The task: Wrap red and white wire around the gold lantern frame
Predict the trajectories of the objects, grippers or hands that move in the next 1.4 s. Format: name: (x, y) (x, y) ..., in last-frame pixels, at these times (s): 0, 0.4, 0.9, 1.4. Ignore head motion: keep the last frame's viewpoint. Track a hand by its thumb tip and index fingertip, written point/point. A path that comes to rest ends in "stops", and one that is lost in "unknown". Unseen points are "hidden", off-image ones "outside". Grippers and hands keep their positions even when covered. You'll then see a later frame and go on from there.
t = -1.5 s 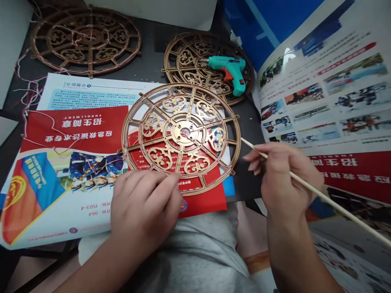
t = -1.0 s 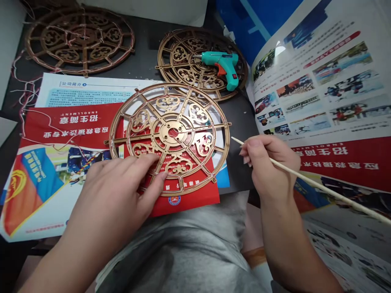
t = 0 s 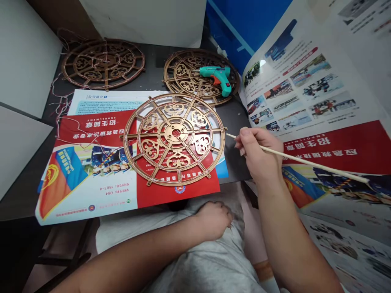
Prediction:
long wooden stick: (298, 159) (299, 159) (293, 155) (252, 152)
left hand: (232, 230)/(227, 224) (229, 251)/(219, 249) (155, 208)/(162, 201) (108, 126)/(109, 124)
right hand: (241, 129)/(237, 138) (241, 130)/(236, 139) (245, 127)/(237, 138) (222, 127)/(232, 131)

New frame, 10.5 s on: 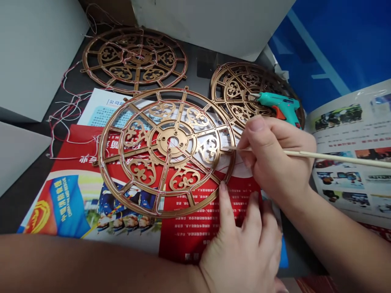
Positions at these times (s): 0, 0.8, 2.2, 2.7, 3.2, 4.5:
round gold lantern frame: (171, 146) (171, 146) (171, 146) (172, 150) (162, 144) (164, 148)
long wooden stick: (309, 155) (298, 153) (331, 189) (254, 207) (241, 199) (224, 226)
left hand: (286, 275)/(281, 221) (288, 271)/(281, 225) (242, 207)/(210, 212) (130, 104)/(125, 105) (110, 81)/(109, 93) (110, 86)/(109, 98)
right hand: (248, 119)/(241, 150) (243, 123)/(239, 153) (218, 141)/(216, 147) (197, 160)/(198, 159) (179, 153)/(180, 145) (181, 155)/(191, 144)

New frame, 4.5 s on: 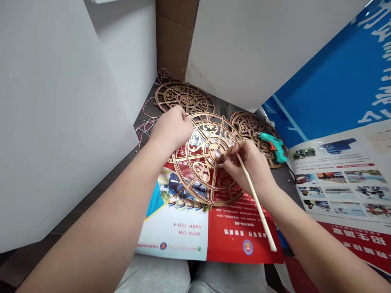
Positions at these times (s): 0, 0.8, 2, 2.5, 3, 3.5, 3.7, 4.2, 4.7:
round gold lantern frame: (213, 155) (215, 156) (218, 162) (217, 164) (220, 164) (223, 166) stops
long wooden stick: (255, 199) (247, 199) (236, 204) (246, 208) (277, 203) (260, 197) (255, 196) (251, 196) (261, 187)
left hand: (189, 118)/(186, 124) (193, 119)/(191, 122) (203, 133)/(204, 120) (216, 159)/(221, 159) (221, 162)/(219, 164) (226, 163)/(220, 165) (226, 164)/(220, 164) (224, 165)/(224, 168) (222, 169)/(228, 172)
right hand: (225, 161)/(233, 154) (227, 161)/(228, 155) (226, 166)/(227, 160) (226, 166)/(230, 161) (259, 155)/(268, 151) (250, 159)/(257, 156) (247, 160)/(253, 156) (244, 158)/(250, 156) (243, 158)/(252, 156)

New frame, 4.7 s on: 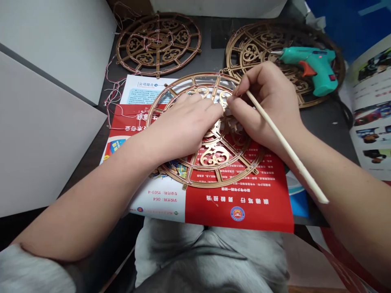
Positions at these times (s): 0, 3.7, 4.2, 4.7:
long wooden stick: (283, 142) (301, 142) stops
left hand: (202, 128)/(213, 130) (279, 270)/(271, 257) (255, 220)/(250, 210) (161, 233)/(166, 205)

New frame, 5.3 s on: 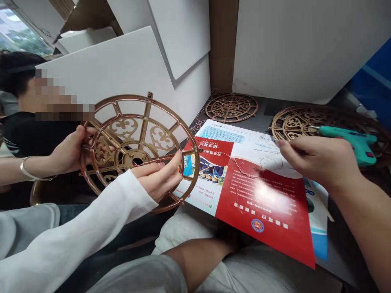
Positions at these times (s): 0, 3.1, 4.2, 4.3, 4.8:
round gold lantern frame: (137, 155) (137, 155) (199, 154) (203, 159) (202, 158)
long wooden stick: (318, 198) (318, 198) (236, 151) (220, 156) (215, 161)
left hand: (176, 162)/(184, 153) (265, 244)/(272, 252) (207, 199)/(216, 211) (206, 196)/(217, 209) (206, 196)/(222, 209)
right hand: (284, 144)/(302, 158) (286, 169)/(302, 177) (227, 144)/(225, 149) (223, 152)/(220, 156) (217, 159)/(219, 162)

